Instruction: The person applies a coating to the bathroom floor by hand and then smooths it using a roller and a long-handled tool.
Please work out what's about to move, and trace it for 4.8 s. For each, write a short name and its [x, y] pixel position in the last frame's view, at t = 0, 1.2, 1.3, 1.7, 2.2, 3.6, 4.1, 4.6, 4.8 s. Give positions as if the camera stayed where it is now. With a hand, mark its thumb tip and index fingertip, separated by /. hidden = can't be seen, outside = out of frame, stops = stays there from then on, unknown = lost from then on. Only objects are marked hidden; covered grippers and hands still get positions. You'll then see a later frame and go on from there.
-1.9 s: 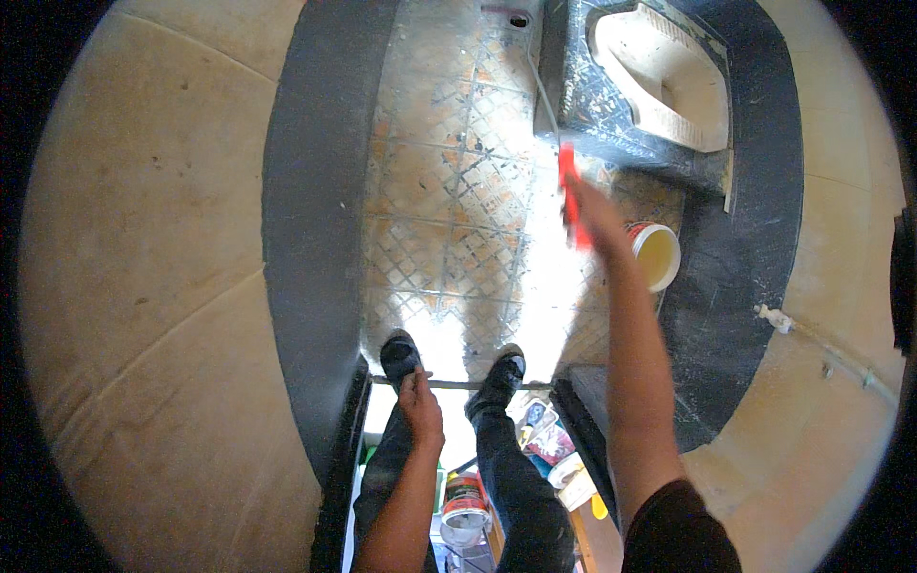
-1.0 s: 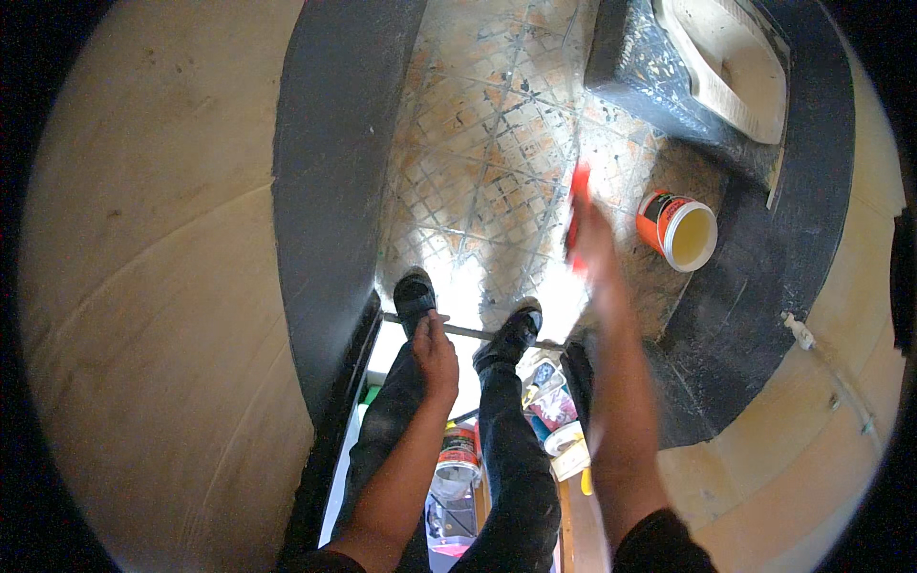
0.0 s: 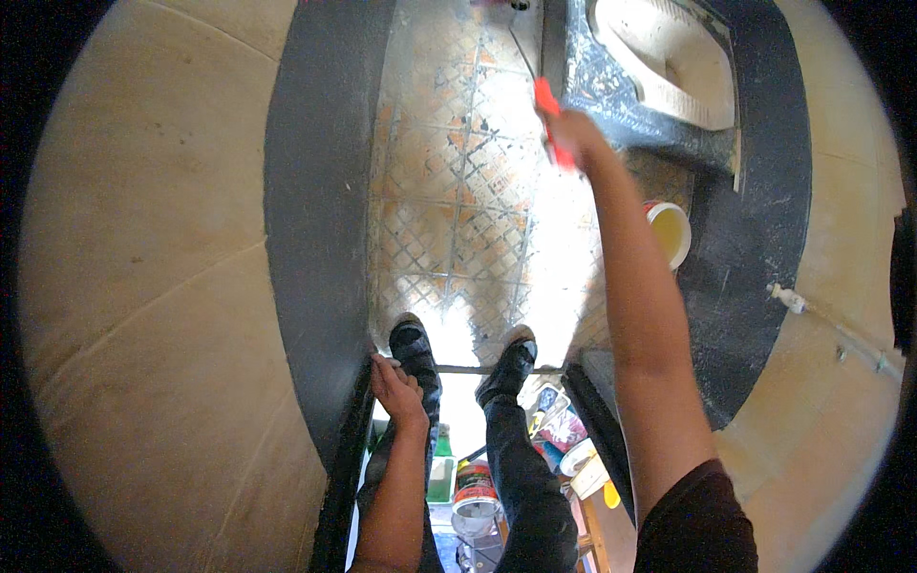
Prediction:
paint roller with red handle: [533, 74] [459, 335] [415, 375] [413, 277] [416, 268] [415, 272] [413, 251] [395, 294] [415, 223]
left hand: [379, 355]/[397, 367] [400, 372]/[427, 378] [389, 384]/[422, 387] [387, 372]/[416, 377] [404, 369]/[434, 376] [376, 373]/[405, 369] [383, 372]/[414, 369] [388, 372]/[415, 369] [392, 364]/[423, 362]
right hand: [543, 109]/[549, 133] [484, 413]/[483, 418] [454, 458]/[457, 455] [451, 384]/[450, 360] [451, 378]/[452, 358] [442, 365]/[446, 353] [433, 349]/[438, 334] [423, 378]/[427, 364] [419, 316]/[427, 309]

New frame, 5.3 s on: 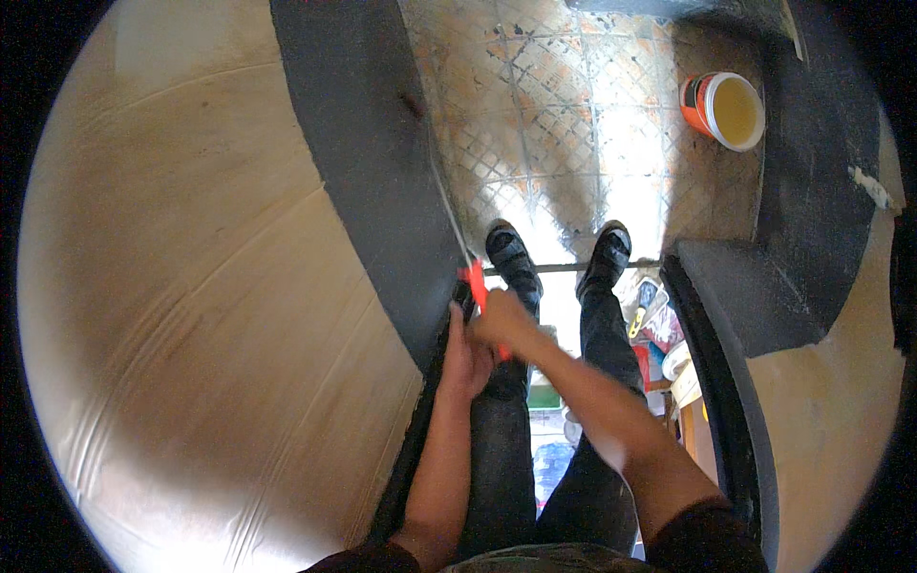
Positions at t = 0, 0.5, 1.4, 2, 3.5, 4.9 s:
paint roller with red handle: [456, 229] [475, 285] [487, 214] [468, 272] [478, 361] [491, 220]
left hand: [453, 304]/[495, 302] [491, 307]/[506, 321] [488, 227]/[500, 240] [476, 298]/[490, 310] [496, 388]/[514, 402] [492, 213]/[503, 213]
right hand: [477, 321]/[484, 310] [499, 369]/[509, 347] [509, 295]/[512, 279] [497, 363]/[499, 328] [510, 444]/[510, 424] [508, 275]/[508, 270]

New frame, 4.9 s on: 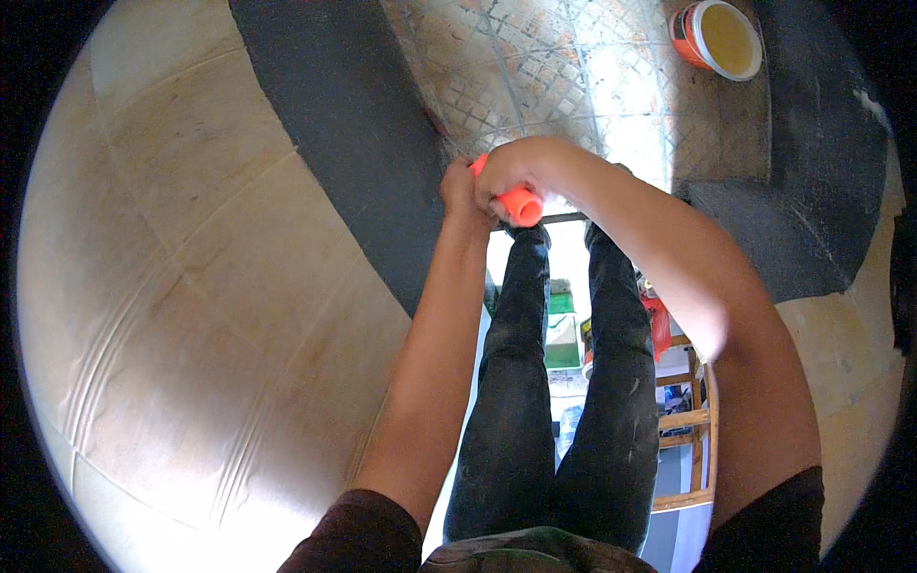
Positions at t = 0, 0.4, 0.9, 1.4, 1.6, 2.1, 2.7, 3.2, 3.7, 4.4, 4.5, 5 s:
paint roller with red handle: [471, 162] [463, 180] [456, 178] [449, 321] [420, 222] [430, 271] [431, 83] [452, 124] [414, 218] [512, 83] [477, 15] [559, 8]
left hand: [477, 157]/[489, 156] [469, 180]/[486, 183] [464, 184]/[478, 197] [440, 299]/[460, 315] [419, 232]/[435, 251] [428, 265]/[439, 290] [454, 131]/[468, 128] [454, 281]/[487, 274] [456, 282]/[487, 278] [513, 324]/[505, 319] [510, 318]/[501, 314] [515, 318]/[503, 310]
right hand: [489, 214]/[488, 210] [490, 244]/[488, 241] [470, 247]/[474, 243] [540, 456]/[547, 432] [519, 384]/[521, 359] [534, 406]/[538, 386] [494, 172]/[496, 156] [483, 203]/[496, 189] [491, 382]/[497, 345] [536, 173]/[538, 126] [491, 90]/[499, 44] [599, 101]/[612, 55]

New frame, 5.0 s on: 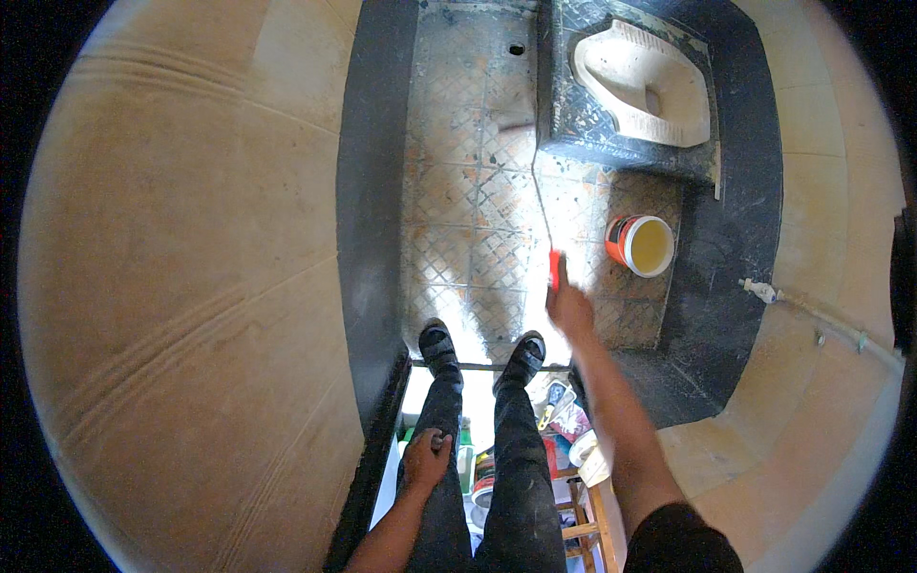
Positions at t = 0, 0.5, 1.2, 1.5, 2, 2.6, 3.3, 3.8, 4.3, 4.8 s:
paint roller with red handle: [545, 215] [504, 112] [516, 194] [543, 105] [514, 318] [537, 122] [510, 200] [543, 306] [467, 320] [517, 208]
right hand: [549, 289]/[567, 257] [492, 147]/[510, 136] [502, 257]/[519, 223] [550, 141]/[552, 148] [511, 405]/[520, 377] [539, 181]/[539, 166] [498, 269]/[508, 241] [546, 380]/[554, 355] [470, 392]/[478, 363] [528, 287]/[531, 251]

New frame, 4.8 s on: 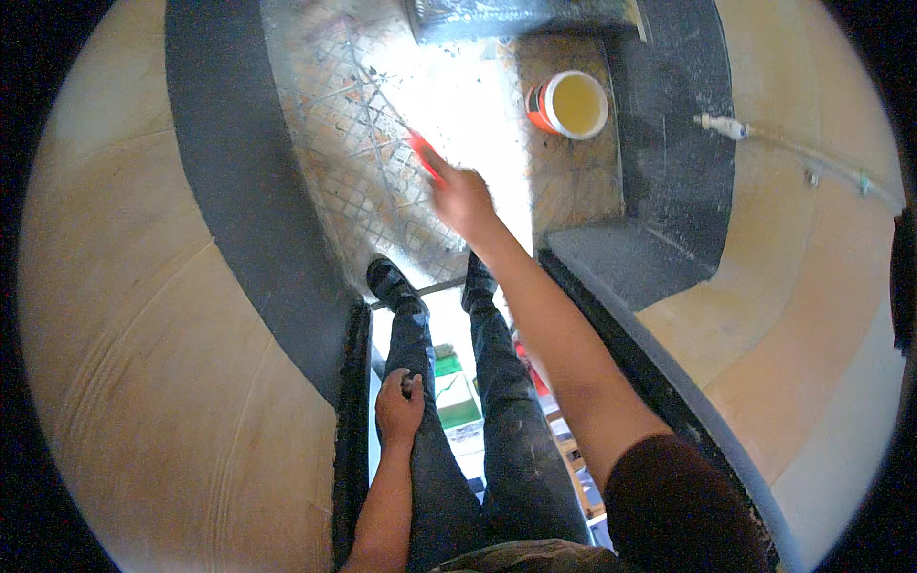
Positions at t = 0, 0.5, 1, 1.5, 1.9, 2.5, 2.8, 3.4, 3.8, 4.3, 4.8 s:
paint roller with red handle: [390, 105] [511, 193] [371, 89] [390, 58] [416, 52] outside [403, 126] [386, 49] [390, 36] [356, 117] [392, 12]
right hand: [434, 186]/[422, 145] [560, 267]/[557, 242] [402, 156]/[399, 128] [392, 115]/[398, 84] [447, 101]/[453, 101] [389, 14]/[400, 11] [416, 185]/[420, 150] [410, 99]/[419, 89] [386, 87]/[392, 59] [358, 180]/[368, 141] [408, 60]/[412, 28]

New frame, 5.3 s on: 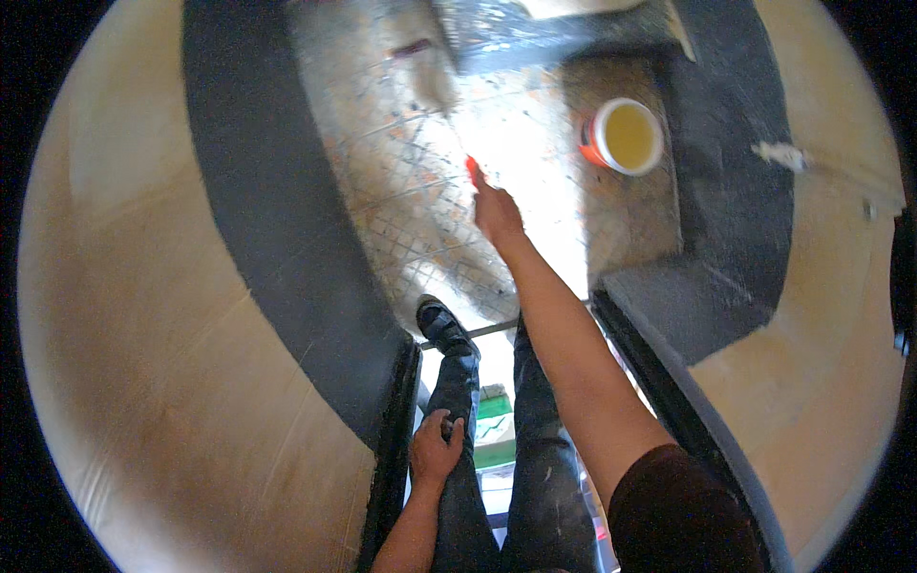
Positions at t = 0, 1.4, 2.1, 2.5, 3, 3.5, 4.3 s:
paint roller with red handle: [453, 126] [731, 283] stops
long scraper with black and yellow handle: hidden hidden hidden [560, 382] [555, 381] [571, 374] [583, 348]
left hand: [459, 422]/[446, 415] [464, 425]/[453, 419] [492, 380]/[485, 371] [531, 393]/[525, 384] [517, 375]/[511, 365] [510, 377]/[504, 367] [516, 392]/[507, 386]
right hand: [478, 197]/[476, 163] [549, 366]/[555, 362] [574, 363]/[584, 361] [573, 363]/[586, 362] [546, 388]/[558, 389] [563, 389]/[568, 388] [588, 389]/[592, 390]

